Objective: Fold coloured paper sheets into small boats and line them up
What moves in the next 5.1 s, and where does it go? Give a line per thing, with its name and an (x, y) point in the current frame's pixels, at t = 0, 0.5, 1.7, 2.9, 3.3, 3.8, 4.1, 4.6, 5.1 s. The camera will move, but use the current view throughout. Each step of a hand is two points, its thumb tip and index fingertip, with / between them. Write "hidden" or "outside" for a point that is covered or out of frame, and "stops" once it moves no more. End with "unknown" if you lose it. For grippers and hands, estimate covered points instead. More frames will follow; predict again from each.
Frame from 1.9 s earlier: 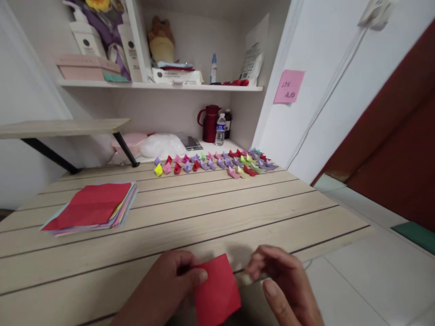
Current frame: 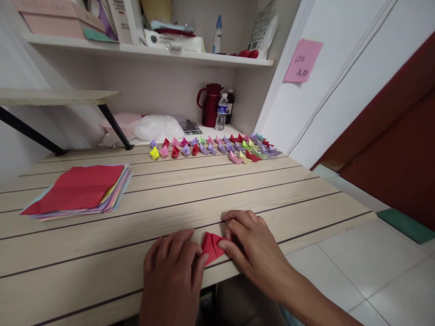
red folded paper: (213, 247) (220, 250) (216, 228) (193, 166) (195, 167) (196, 169) (196, 170) (203, 171) (200, 175)
left hand: (198, 256)/(200, 256) (203, 266)/(212, 242) (209, 224)/(208, 228) (193, 172)/(194, 177) (191, 169)/(189, 168) (199, 166)/(197, 175) (200, 165)/(202, 173) (199, 165)/(201, 166) (200, 170)/(204, 170)
right hand: (222, 241)/(227, 244) (221, 239)/(227, 241) (221, 214)/(223, 217) (197, 166)/(202, 170) (199, 167)/(204, 172) (200, 166)/(203, 168) (203, 163)/(206, 172) stops

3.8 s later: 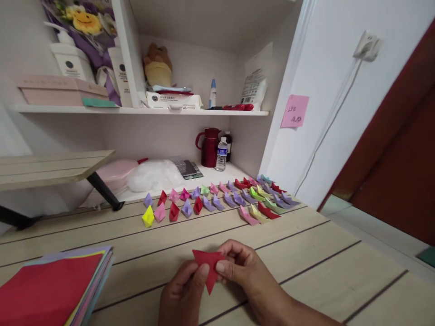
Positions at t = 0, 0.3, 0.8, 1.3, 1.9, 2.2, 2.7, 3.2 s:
red folded paper: (209, 267) (210, 270) (220, 273) (215, 277) (207, 275) (202, 275) (200, 274) (207, 275)
left hand: (214, 265)/(211, 277) (215, 266)/(217, 273) (215, 271)/(215, 258) (216, 271)/(219, 260) (202, 274)/(208, 283) (199, 277)/(202, 282) (199, 281)/(200, 268) (198, 284)/(205, 281)
right hand: (216, 266)/(218, 259) (218, 256)/(223, 267) (220, 256)/(223, 268) (218, 262)/(224, 274) (221, 256)/(219, 244) (215, 299)/(207, 263) (215, 296)/(212, 278) (222, 282)/(211, 277)

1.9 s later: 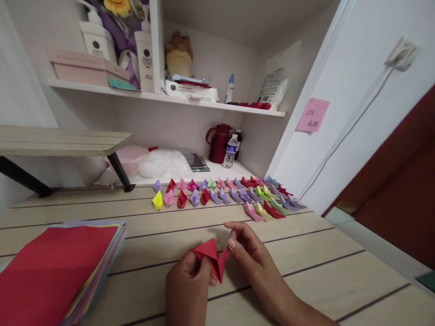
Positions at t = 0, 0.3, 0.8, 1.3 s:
left hand: (208, 255)/(213, 265) (206, 257)/(208, 263) (206, 261)/(206, 250) (203, 265)/(208, 263)
right hand: (230, 241)/(227, 230) (222, 277)/(218, 244) (221, 276)/(220, 259) (228, 264)/(219, 258)

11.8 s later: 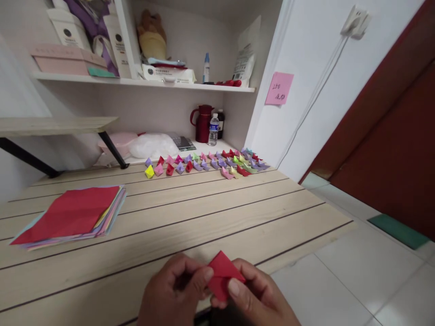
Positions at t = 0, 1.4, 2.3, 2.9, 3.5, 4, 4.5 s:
red folded paper: (223, 275) (216, 288) (209, 279) (206, 279) (206, 287) (206, 294) (213, 234)
left hand: (211, 269)/(207, 291) (204, 305)/(213, 290) (201, 290)/(202, 298) (197, 286)/(196, 274) unknown
right hand: (235, 287)/(223, 280) (223, 301)/(216, 280) (214, 274)/(220, 277) (210, 273)/(221, 276) (235, 294)/(222, 263) (223, 307)/(208, 296) (211, 238)/(209, 215)

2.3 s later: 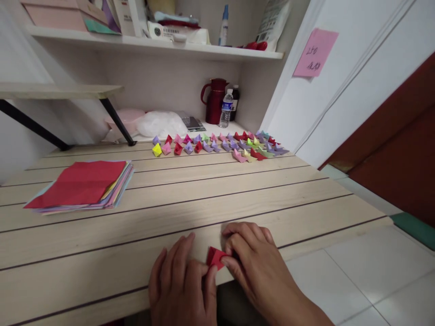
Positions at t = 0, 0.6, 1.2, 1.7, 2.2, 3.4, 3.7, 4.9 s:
red folded paper: (216, 258) (214, 258) (213, 265) (213, 272) (225, 215) (205, 168) (204, 169) (203, 171)
left hand: (208, 269)/(208, 275) (204, 263)/(203, 252) unknown
right hand: (222, 254)/(228, 258) (217, 252)/(229, 257) (244, 276)/(232, 245) (231, 287)/(215, 275) (223, 218)/(219, 195) (200, 161)/(206, 168) (203, 159)/(204, 170) (207, 166)/(198, 163)

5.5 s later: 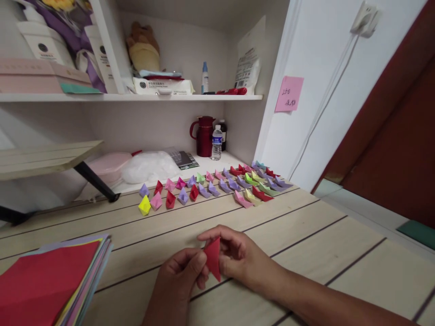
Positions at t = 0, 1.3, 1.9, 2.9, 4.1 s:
red folded paper: (213, 257) (213, 259) (196, 254) (207, 257) (198, 266)
left hand: (208, 252)/(205, 268) (209, 270)/(217, 260) (199, 251)/(204, 247) (199, 250)/(195, 242) (197, 258)/(199, 263)
right hand: (208, 264)/(198, 242) (224, 254)/(212, 264) (212, 264)/(197, 255) (204, 263)/(218, 267) (200, 281)/(201, 297)

